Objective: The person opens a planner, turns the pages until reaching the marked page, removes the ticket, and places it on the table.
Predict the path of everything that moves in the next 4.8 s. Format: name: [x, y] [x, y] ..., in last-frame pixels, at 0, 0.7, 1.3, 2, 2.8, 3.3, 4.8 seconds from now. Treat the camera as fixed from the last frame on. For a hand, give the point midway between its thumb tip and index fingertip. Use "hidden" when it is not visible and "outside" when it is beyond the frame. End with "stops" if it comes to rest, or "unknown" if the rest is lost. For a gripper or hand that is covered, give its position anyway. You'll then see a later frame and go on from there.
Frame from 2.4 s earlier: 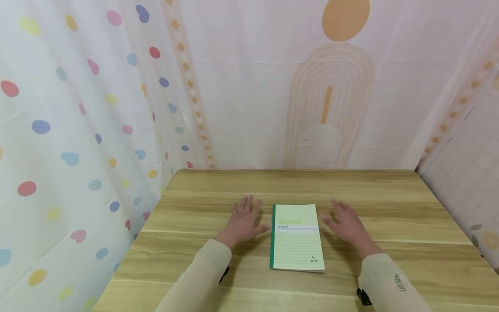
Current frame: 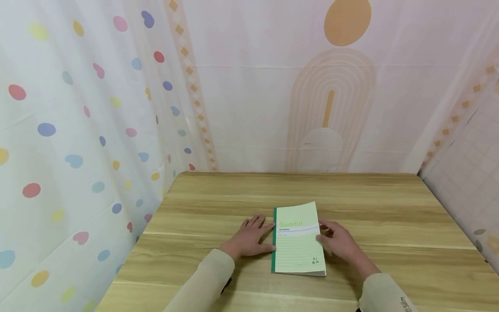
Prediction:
green-covered lined notebook: [298, 238] [297, 238] [294, 239] [293, 240] [288, 239] [283, 238] [281, 241]
right hand: [306, 227] [296, 213] [281, 208] [265, 216] [294, 218] [298, 219] [301, 223]

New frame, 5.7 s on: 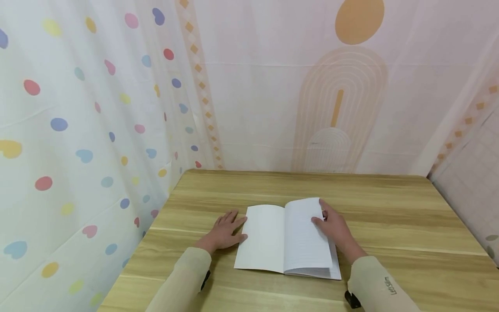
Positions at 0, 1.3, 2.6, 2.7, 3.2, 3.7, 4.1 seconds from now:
right hand: [304, 208] [265, 235] [310, 222] [309, 222] [306, 222] [306, 203] [293, 200]

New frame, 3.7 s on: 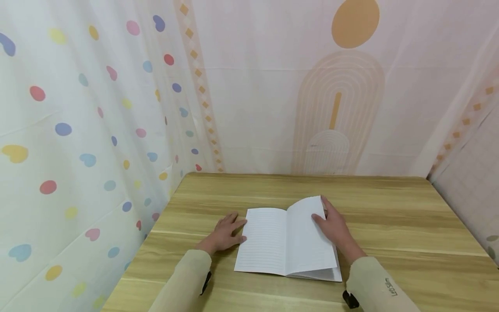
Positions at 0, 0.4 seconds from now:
right hand: [306, 205] [292, 201]

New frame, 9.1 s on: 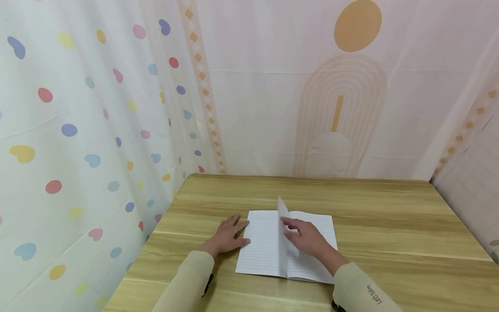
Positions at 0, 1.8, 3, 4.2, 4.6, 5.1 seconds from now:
right hand: [271, 223] [312, 224] [300, 201] [266, 247] [297, 229] [311, 224]

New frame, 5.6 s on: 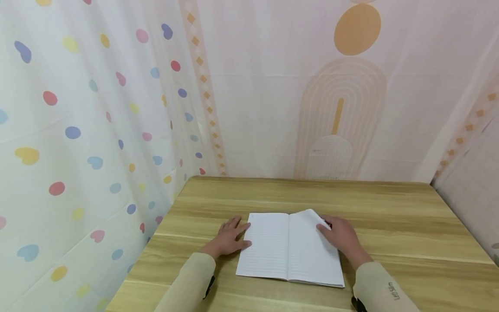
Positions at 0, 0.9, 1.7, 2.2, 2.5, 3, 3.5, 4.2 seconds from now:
right hand: [306, 219] [271, 230] [278, 239] [313, 226] [313, 226] stops

